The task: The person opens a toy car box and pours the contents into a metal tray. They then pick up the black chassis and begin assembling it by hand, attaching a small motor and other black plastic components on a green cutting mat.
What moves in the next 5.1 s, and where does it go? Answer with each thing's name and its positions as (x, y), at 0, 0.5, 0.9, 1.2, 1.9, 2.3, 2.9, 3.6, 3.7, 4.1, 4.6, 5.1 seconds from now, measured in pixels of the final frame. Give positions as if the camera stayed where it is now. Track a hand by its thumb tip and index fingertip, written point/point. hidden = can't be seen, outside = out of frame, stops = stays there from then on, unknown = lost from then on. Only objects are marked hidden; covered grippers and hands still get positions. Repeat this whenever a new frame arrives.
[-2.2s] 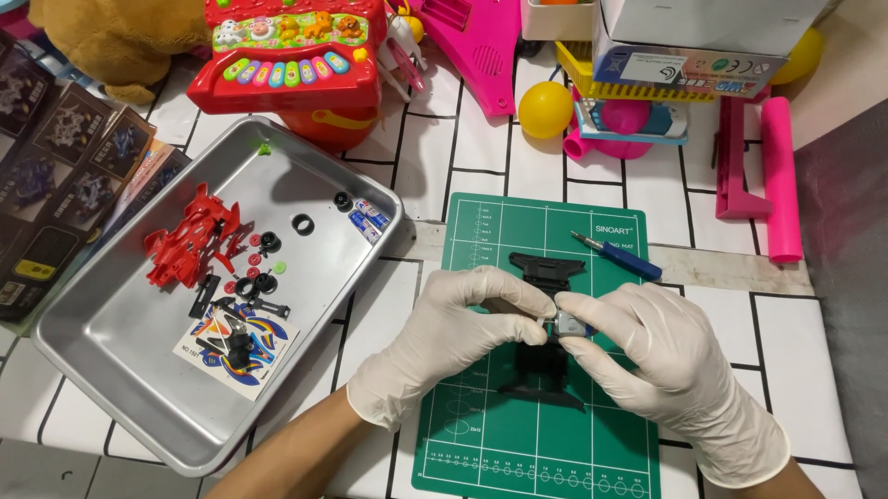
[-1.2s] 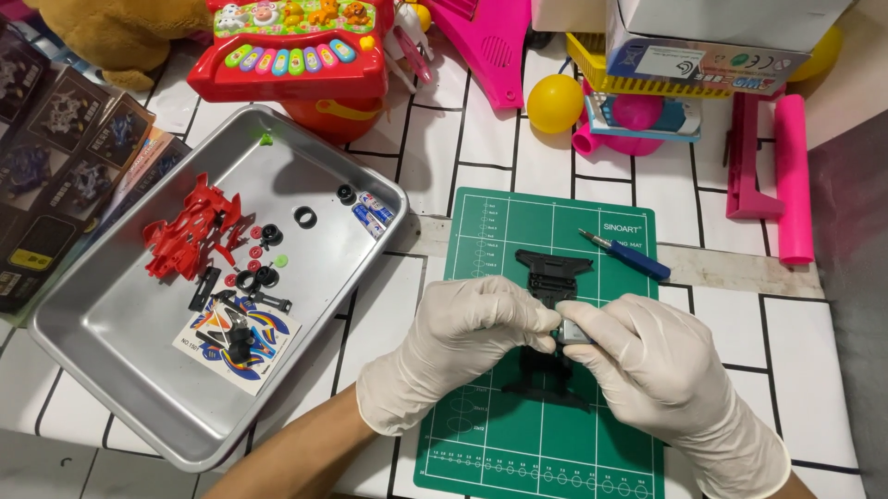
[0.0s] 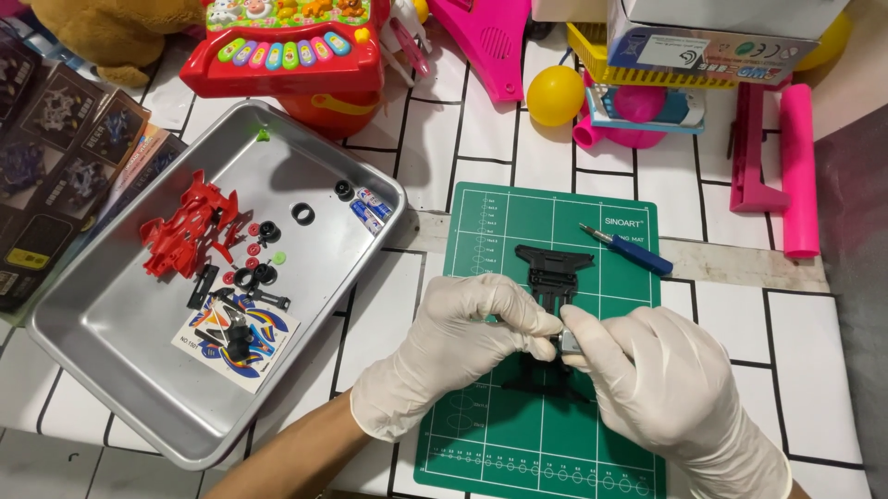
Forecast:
small silver motor: (570, 342) (569, 343) (579, 336) (569, 349) (561, 365) (560, 366) (560, 373) (565, 363) (568, 360) (588, 344) (583, 353) (585, 343)
left hand: (558, 348)/(541, 333) (526, 343)/(531, 336) (552, 366)/(553, 319) (552, 376)/(583, 288) (540, 380)/(614, 311) (532, 372)/(606, 326) (538, 385)/(592, 339) (544, 375)/(602, 332) (540, 374)/(609, 313) (563, 366)/(577, 310) (569, 364)/(580, 331) (571, 355)/(577, 306)
right hand: (578, 341)/(572, 305) (567, 351)/(567, 310) (579, 341)/(570, 307) (572, 356)/(562, 319) (560, 376)/(556, 328) (554, 377)/(557, 335) (556, 380)/(548, 335) (561, 368)/(554, 330) (567, 369)/(554, 324) (600, 359)/(588, 313) (593, 360)/(575, 318) (593, 356)/(589, 307)

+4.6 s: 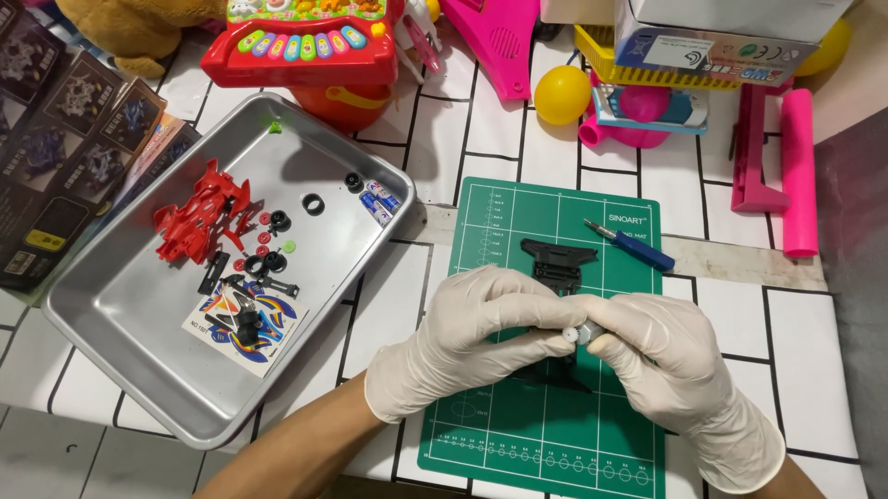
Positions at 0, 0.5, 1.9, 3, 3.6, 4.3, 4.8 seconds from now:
small silver motor: (586, 333) (588, 323) (583, 315) hidden hidden (479, 288) (479, 288)
left hand: (573, 341)/(583, 310) (574, 335)/(581, 285) (559, 318)/(572, 294) (486, 280)/(481, 290) (485, 269)/(480, 281) (464, 230)/(468, 218) (268, 244)/(280, 226)
right hand: (595, 342)/(578, 302) (596, 338)/(592, 291) (576, 327)/(585, 288) (579, 309)/(576, 282) (582, 307)/(578, 281) (597, 288)/(593, 267) (619, 266)/(613, 251)

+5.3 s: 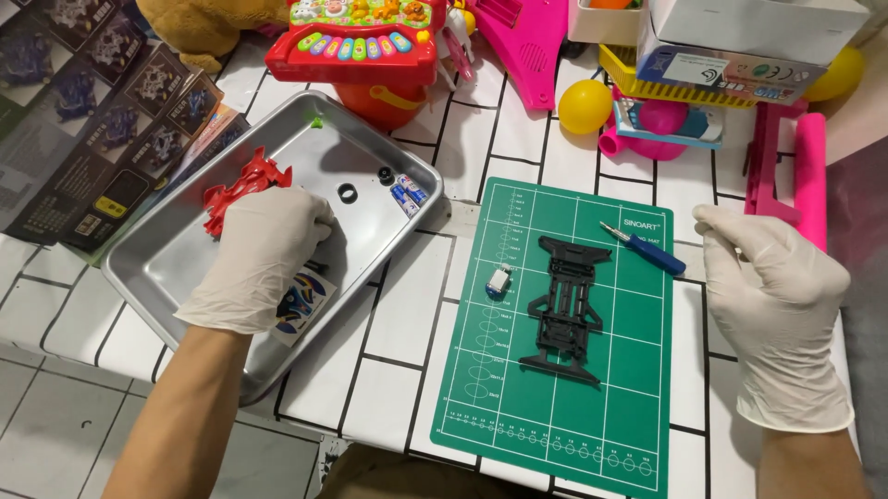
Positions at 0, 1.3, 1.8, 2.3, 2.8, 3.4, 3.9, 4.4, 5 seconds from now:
thin metal axle: hidden hidden hidden hidden (280, 258) (555, 317) (569, 331) (574, 305) (581, 299)
left hand: (311, 237)/(322, 244) (280, 243)/(288, 241) (259, 268)/(258, 266) (244, 278)/(250, 295) (272, 268)/(269, 269) (551, 328)/(551, 313) (560, 338)/(562, 322) (298, 253)/(306, 217) (305, 254)/(315, 232)
right hand: (712, 223)/(707, 212) (682, 233)/(681, 218) (683, 236)/(679, 224) (682, 238)/(677, 223) (671, 244)/(664, 229) (563, 368)/(562, 313) (575, 340)/(569, 324) (585, 314)/(583, 298) (607, 303)/(587, 295)

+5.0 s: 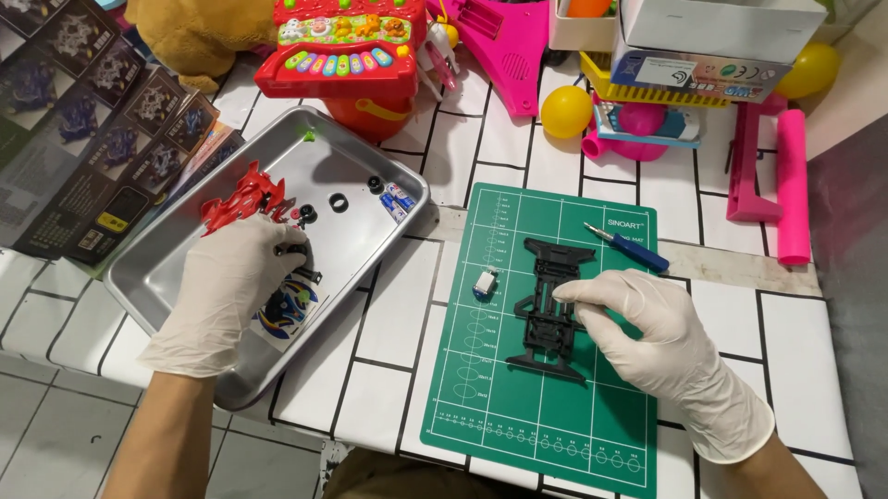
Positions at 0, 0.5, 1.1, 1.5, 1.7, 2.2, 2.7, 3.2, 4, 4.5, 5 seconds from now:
black wheel hub: (297, 249) (382, 258) (527, 272) (538, 291) (540, 293) (537, 298) (533, 303) (533, 297) (531, 301) (531, 301) (531, 309)
left hand: (295, 264)/(304, 242) (479, 291)/(507, 262) (540, 289)/(541, 245) (541, 304)/(548, 262) (540, 308)/(549, 267) (541, 311)/(552, 277) (543, 313)/(556, 287) (541, 310)/(545, 270) (546, 315)/(557, 285) (529, 324)/(536, 286) (531, 327)/(541, 291)
right hand: (581, 302)/(560, 294) (583, 294)/(553, 287) (573, 288)/(558, 282) (564, 295)/(551, 293) (564, 296)/(548, 292) (562, 303)/(544, 303) (562, 308)/(540, 309) (561, 300)/(541, 292) (557, 312)/(539, 298) (559, 302)/(544, 291) (551, 319)/(545, 307)

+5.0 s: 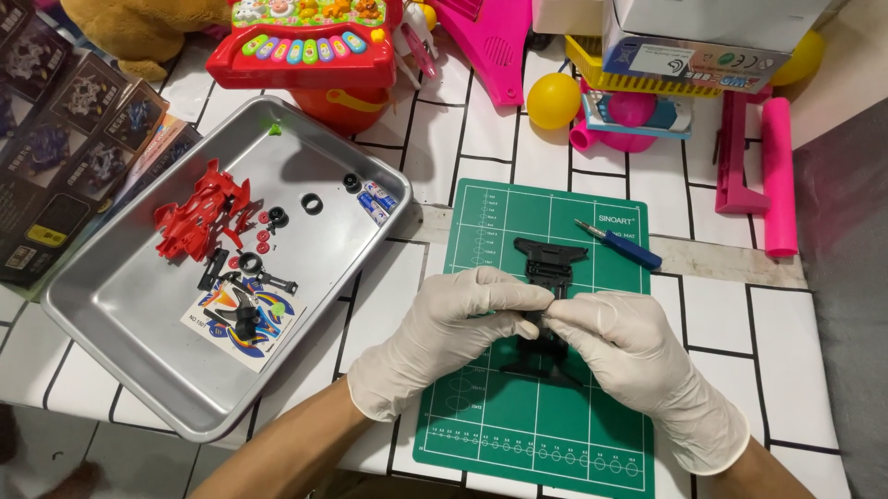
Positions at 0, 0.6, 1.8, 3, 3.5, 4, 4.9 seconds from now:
black wheel hub: (534, 317) (538, 304) (536, 306) (577, 281) (578, 280) (565, 290) (553, 308)
black rubber tire ring: (311, 204) (311, 204) (311, 204) hidden (469, 225) (548, 292) (546, 309)
left hand: (535, 337)/(546, 299) (536, 324)/(545, 287) (530, 324)/(544, 294) (354, 221)/(320, 223) (479, 247)/(460, 193) (540, 308)/(550, 267) (541, 328)/(549, 287)
right hand: (555, 326)/(548, 314) (557, 318)/(553, 303) (550, 311)/(549, 299) (582, 286)/(584, 277) (586, 283)/(585, 270) (579, 296)/(578, 282) (562, 312)/(563, 302)

